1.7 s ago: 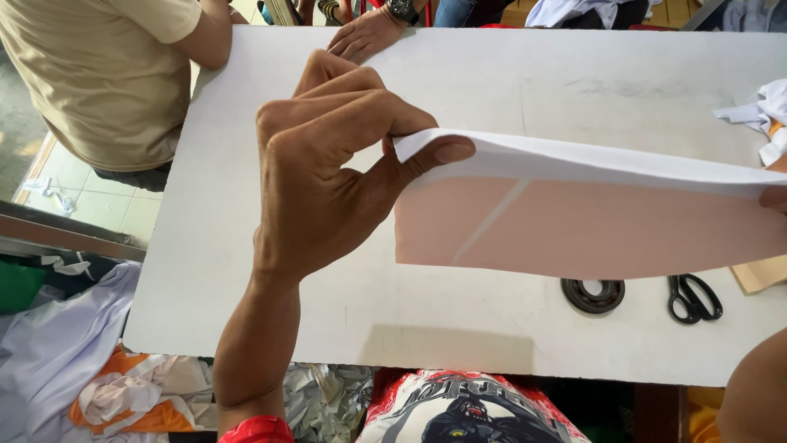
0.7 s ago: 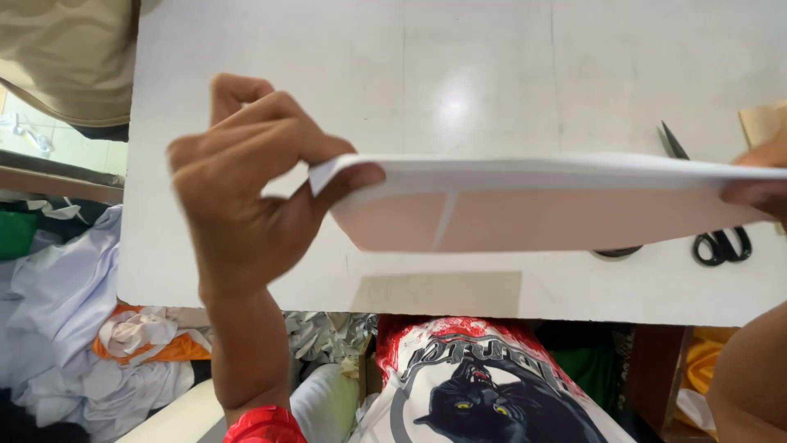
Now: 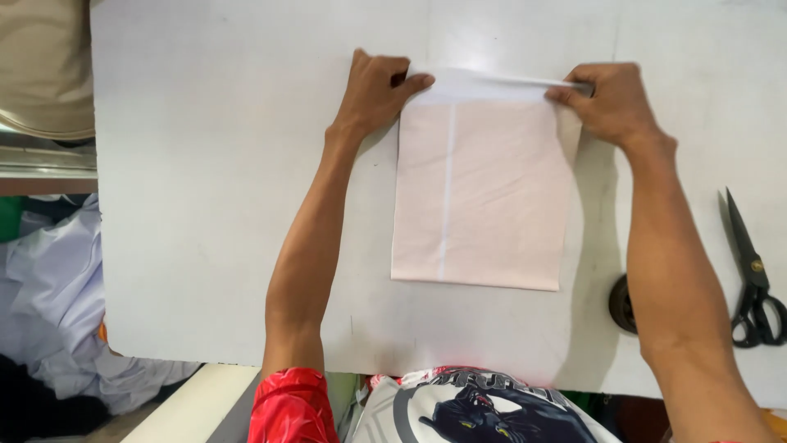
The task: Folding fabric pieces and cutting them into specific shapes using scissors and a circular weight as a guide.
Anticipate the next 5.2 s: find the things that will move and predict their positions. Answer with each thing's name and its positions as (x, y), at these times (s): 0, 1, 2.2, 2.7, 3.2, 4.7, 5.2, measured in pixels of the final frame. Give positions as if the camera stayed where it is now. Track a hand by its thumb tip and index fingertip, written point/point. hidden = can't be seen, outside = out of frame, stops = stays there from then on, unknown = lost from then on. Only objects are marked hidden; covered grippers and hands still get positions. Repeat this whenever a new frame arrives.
pale pink rectangular fabric with white band: (483, 178) (490, 163) (479, 222) stops
dark metal ring weight: (622, 303) (622, 303) (676, 254) (703, 250) (703, 250) outside (784, 203)
black tailor scissors with brass pivot: (755, 273) (755, 273) (755, 273) (755, 273) (755, 273) outside outside
left hand: (430, 78)/(384, 89) (423, 251)/(394, 204) (317, 270)/(315, 259) (316, 289)/(312, 285) (734, 341)/(756, 308) outside outside
right hand: (549, 93)/(561, 100) (539, 264)/(560, 236) (652, 270)/(673, 239) (657, 385)/(671, 417) outside outside unknown

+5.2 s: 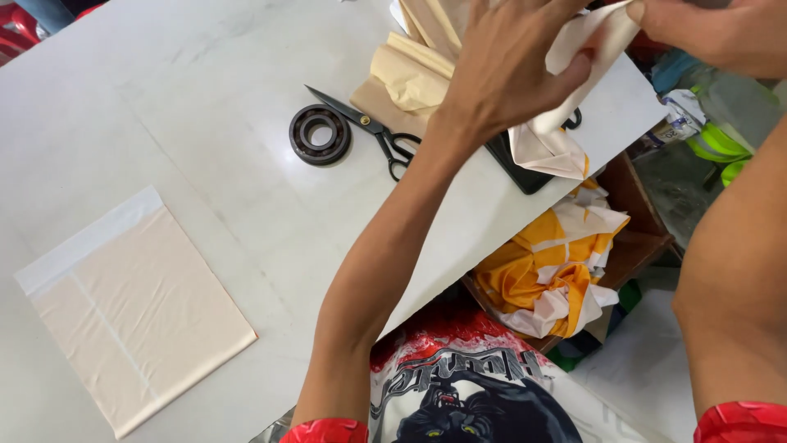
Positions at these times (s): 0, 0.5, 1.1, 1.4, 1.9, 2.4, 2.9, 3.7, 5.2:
curved pink fabric piece with orange edge: (588, 59) (351, 167) (348, 267) (349, 269) (345, 277) (343, 278) (340, 278) (350, 280) (84, 280)
left hand: (574, 58)/(587, 2) (257, 185)/(262, 188) (316, 330)/(302, 324) (326, 323)/(322, 334) (323, 339)/(312, 338) (324, 343)/(312, 343) (325, 347)/(314, 358) (341, 370)/(332, 358) unknown

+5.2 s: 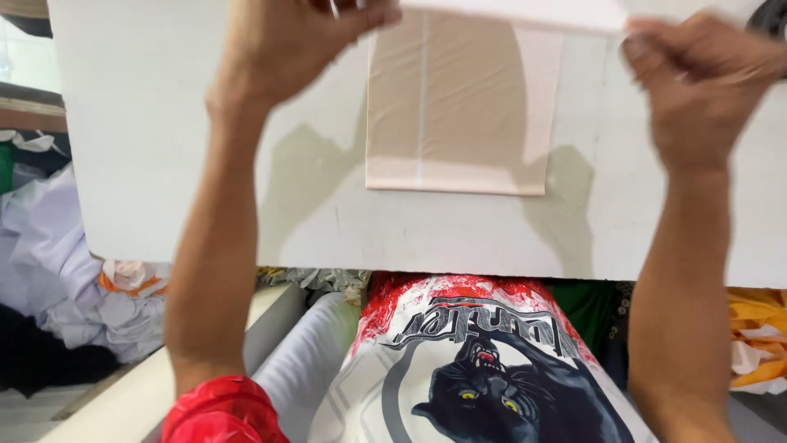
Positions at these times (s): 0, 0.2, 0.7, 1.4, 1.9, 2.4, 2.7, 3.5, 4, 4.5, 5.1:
curved pink fabric piece with orange edge: (504, 12) (453, 39) (436, 84) (437, 105) (430, 109) (431, 112) (429, 112) (431, 112) (428, 109) (417, 121) (413, 116)
right hand: (624, 35)/(634, 33) (548, 111)/(553, 100) (522, 165)/(516, 154) (521, 184)/(514, 176) (518, 191)/(513, 182) (523, 192)/(514, 184) (518, 195)/(514, 186) (510, 195)/(506, 188) (505, 191)/(506, 183) (378, 61)/(383, 54) (377, 54)/(384, 57)

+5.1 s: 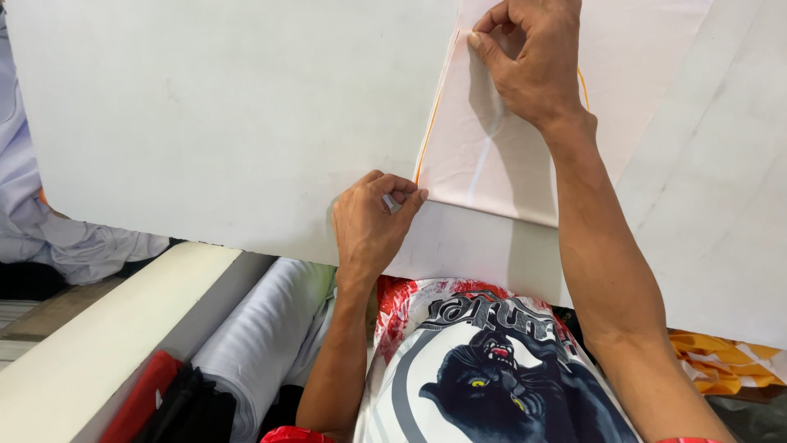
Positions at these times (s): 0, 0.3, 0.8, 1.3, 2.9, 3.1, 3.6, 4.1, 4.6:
curved pink fabric piece with orange edge: (498, 129) (497, 131) (513, 119) (512, 121) (495, 130) (494, 130) (492, 133) (504, 130) (515, 130)
right hand: (472, 37)/(482, 45) (487, 49)/(501, 45) (501, 217)/(504, 211) (502, 215)/(500, 216) (474, 29)/(498, 40) (474, 27)/(497, 43) (470, 24)/(502, 49) (538, 43)/(562, 44) (562, 237)/(573, 229)

